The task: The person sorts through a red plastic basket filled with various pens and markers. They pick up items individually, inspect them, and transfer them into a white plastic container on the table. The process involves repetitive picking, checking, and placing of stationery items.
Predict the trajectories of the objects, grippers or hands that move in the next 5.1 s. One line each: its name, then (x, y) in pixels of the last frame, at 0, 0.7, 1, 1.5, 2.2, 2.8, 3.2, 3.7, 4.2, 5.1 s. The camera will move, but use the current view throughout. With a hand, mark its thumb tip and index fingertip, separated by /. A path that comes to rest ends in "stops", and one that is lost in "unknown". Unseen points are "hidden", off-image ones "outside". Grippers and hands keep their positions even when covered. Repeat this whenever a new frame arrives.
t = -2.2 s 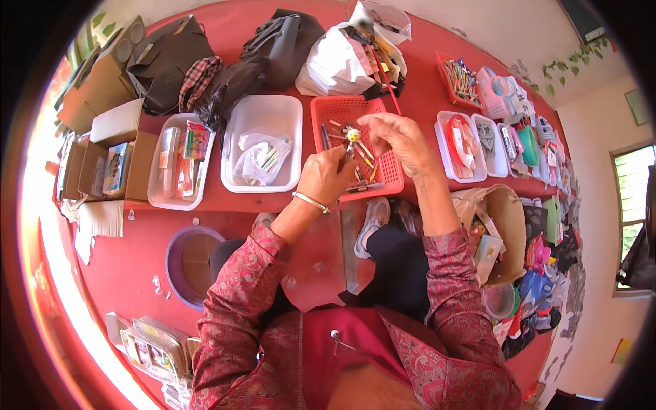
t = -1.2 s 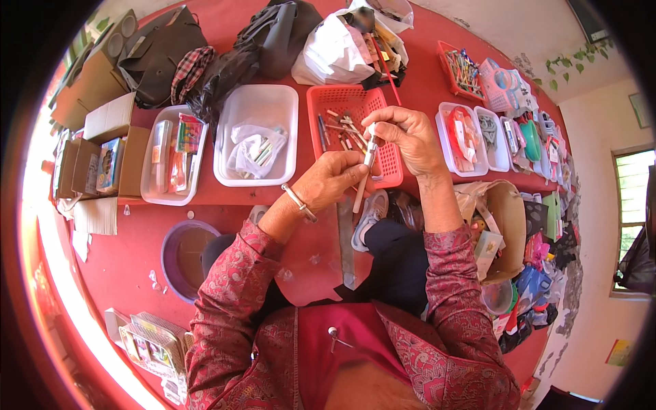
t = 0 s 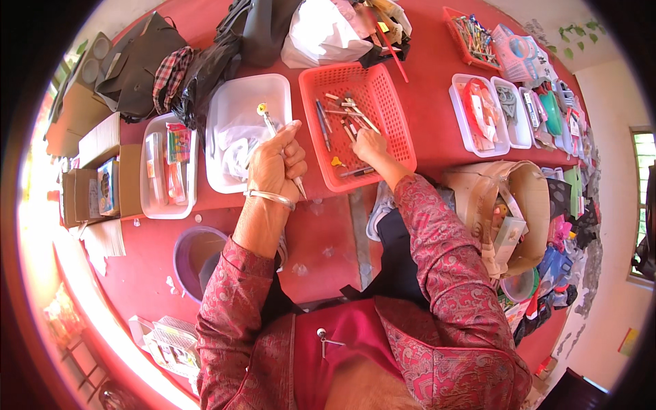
white pen with yellow ball topper: (280, 147) (275, 148) (276, 148) (275, 151) (295, 138) (319, 140) (320, 140) (327, 147) (304, 152) (330, 145)
bunch of assorted pens: (357, 118) (358, 101) (358, 105) (350, 108) (339, 98) (242, 342) (301, 317) hidden (421, 295) (358, 223)
left hand: (293, 125)/(299, 125) (285, 128)/(290, 126) (283, 132)/(289, 129) (284, 136)/(290, 131) (304, 122)/(311, 115) (322, 116)/(340, 110) (322, 116)/(346, 111) (335, 125)/(359, 135) (318, 124)/(330, 145) (324, 118)/(343, 113)
right hand: (355, 143)/(362, 140) (348, 110)/(353, 107) (347, 114)/(350, 113) (328, 117)/(335, 119) (344, 99)/(342, 103) (341, 128)/(339, 130) (370, 111)/(371, 124) (368, 150)/(358, 129) (359, 133)/(368, 121) (334, 120)/(357, 126)

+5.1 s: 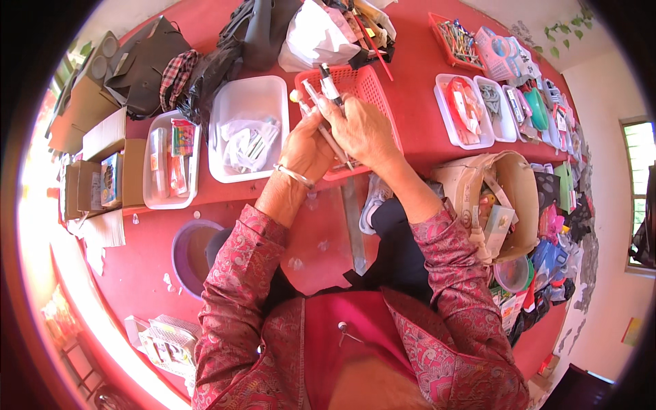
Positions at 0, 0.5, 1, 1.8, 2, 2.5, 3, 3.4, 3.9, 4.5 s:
bunch of assorted pens: (332, 102) (316, 135) (270, 134) (285, 132) (289, 134) (311, 132) (262, 127) (264, 131) (271, 129) (277, 130)
pale green pen: hidden hidden (356, 115) (351, 115) (351, 102) (320, 107) (263, 118) (263, 127) (272, 125) (278, 126)
thin white pen refill: hidden hidden hidden (337, 122) (337, 122) (337, 122) (337, 122) (336, 123) (358, 108) (349, 139)
left hand: (316, 107)/(332, 103) (314, 110)/(328, 111) (275, 104)/(271, 116) (289, 107)/(291, 108) (302, 112)/(301, 107) (316, 115)/(326, 105) (262, 100)/(263, 109) (260, 106)/(262, 116) (269, 107)/(269, 115) (276, 109)/(280, 112)
right hand: (324, 107)/(345, 114) (322, 138)/(319, 116) (362, 115)/(363, 117) (356, 130)/(359, 132) (358, 118)/(362, 123) (335, 139)/(347, 142) (370, 109)/(373, 117) (347, 134)/(350, 134) (370, 125)/(371, 126) (357, 121)/(359, 120)

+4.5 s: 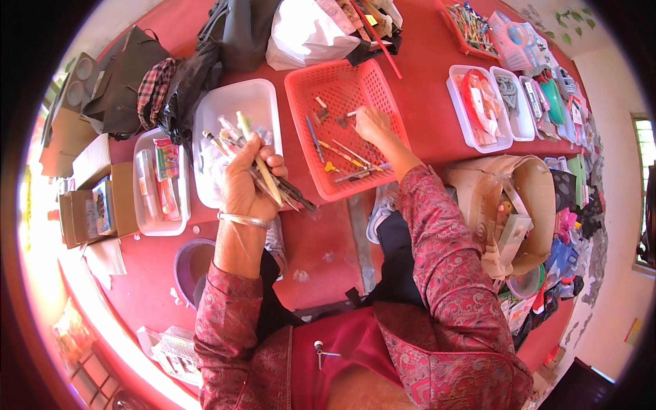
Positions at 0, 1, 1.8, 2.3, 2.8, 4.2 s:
bunch of assorted pens: (258, 164) (273, 154) (285, 155) (296, 159) (290, 166) (321, 187)
pale green pen: (259, 158) (287, 160) (303, 162) (315, 157) (315, 163) (336, 200)
small white pen cap: (353, 113) (350, 85) (355, 75) (365, 49) (404, 116) (355, 186)
left hand: (254, 137)/(258, 140) (288, 145)/(295, 133) (310, 153)/(315, 135) (307, 138)/(327, 134) (308, 158)/(317, 141) (337, 173)/(348, 177)
right hand: (360, 124)/(362, 123) (351, 78)/(346, 77) (362, 54)/(352, 49) (369, 24)/(361, 28) (413, 87)/(405, 86) (326, 158)/(333, 169)

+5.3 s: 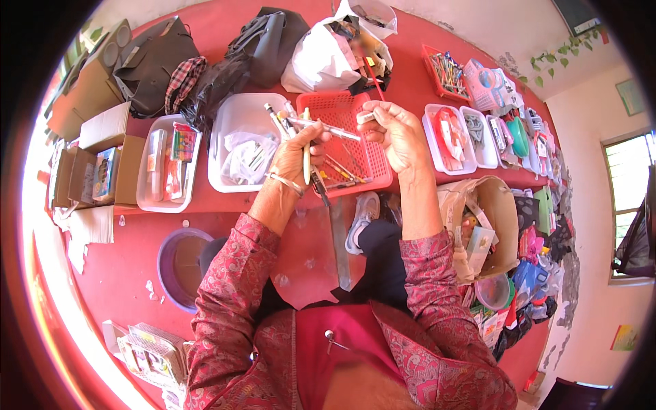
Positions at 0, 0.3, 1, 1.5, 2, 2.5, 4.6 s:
white pen with yellow ball topper: hidden hidden hidden (304, 124) (327, 142) (326, 143) hidden
bunch of assorted pens: (301, 146) (293, 141) (291, 132) (310, 140) (330, 158) (330, 158) (274, 143)
pale green pen: (306, 156) (297, 143) (297, 136) (315, 153) (333, 169) (331, 170) (277, 149)
small white pen cap: (366, 118) (362, 108) (355, 114) (372, 114) (384, 122) (380, 130) (339, 130)
left hand: (317, 126)/(318, 129) (302, 115)/(303, 119) (303, 113)/(308, 112) (330, 134)/(337, 138) (352, 161)/(357, 158) (350, 161)/(354, 161) (287, 125)/(290, 122)
right hand: (377, 110)/(369, 108) (378, 107)/(375, 101) (375, 110)/(371, 108) (390, 102)/(380, 106) (393, 101)/(386, 111) (386, 109)/(381, 120) (337, 135)/(332, 134)

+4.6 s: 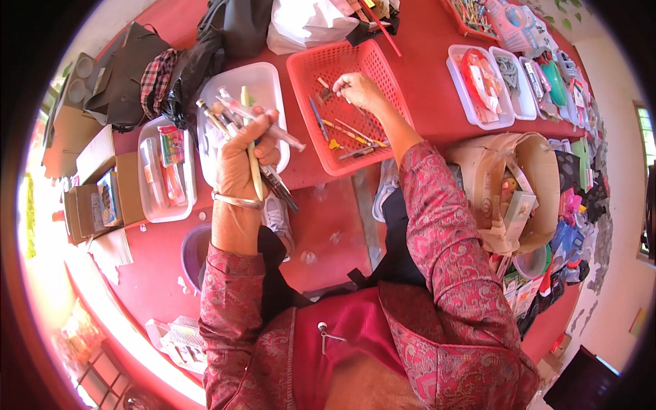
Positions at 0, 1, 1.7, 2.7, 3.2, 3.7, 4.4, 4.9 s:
bunch of assorted pens: (246, 141) (252, 134) (277, 125) (285, 137) (240, 141) (249, 138) (232, 140) (233, 140)
pale green pen: (251, 149) (258, 136) (290, 137) hidden hidden hidden hidden hidden
small white pen cap: (341, 90) (354, 115) stops
yellow and white pen: (344, 131) (358, 97) (305, 77) (292, 131) (253, 135) (262, 136) (237, 136) (239, 135)
short black pen piece: hidden (361, 152) (361, 152) (361, 152) (361, 152) (361, 152) (361, 152) (355, 110)
left hand: (256, 115)/(261, 108) (251, 99)/(264, 105) (279, 101)/(297, 94) (285, 116)/(299, 103) (237, 108)/(250, 102) (252, 104)/(252, 109) (215, 102)/(216, 121) (220, 105)/(220, 119)
right hand: (343, 95)/(336, 94) (360, 103)/(363, 103) (313, 71)/(292, 56) (313, 115)/(292, 93) (354, 91)/(357, 94) (367, 142)/(367, 140) (375, 114)/(375, 111) (361, 113)/(365, 112)

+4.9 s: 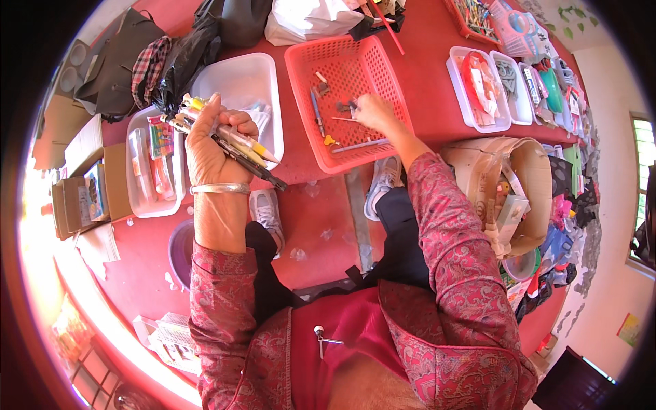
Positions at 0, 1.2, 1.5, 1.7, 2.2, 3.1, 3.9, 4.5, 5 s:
bunch of assorted pens: (228, 135) (217, 134) (220, 134) (221, 132) (258, 128) (215, 133) (229, 133) (287, 135) (323, 142)
yellow and white pen: (234, 130) (225, 121) (227, 124) (230, 122) (276, 120) hidden hidden hidden hidden
long pale lilac pen: (360, 146) (353, 111) (371, 94) (369, 77) (173, 128) (198, 122) (214, 127) (274, 218) (295, 214)
blue pen: (317, 113) (317, 113) (317, 113) (317, 113) (317, 113) (317, 113) (369, 70) (351, 156) (338, 133)
short black pen piece: (354, 107) (374, 100) (374, 100) (374, 100) (374, 100) (374, 100) (374, 100) hidden hidden
left hand: (214, 96)/(214, 112) (204, 99)/(206, 105) (206, 100)/(206, 108) (208, 96)/(209, 108) (269, 101)/(279, 88) (207, 95)/(222, 91) (228, 98)/(235, 96) (316, 130)/(319, 125) (345, 131)/(345, 128)
right hand: (359, 110)/(363, 109) (374, 117)/(373, 114) (371, 96)/(374, 99) (365, 77)/(367, 82) (302, 77)/(280, 60) (332, 109)/(337, 111) (371, 66)/(366, 66) (352, 131)/(340, 134) (359, 114)/(350, 122)

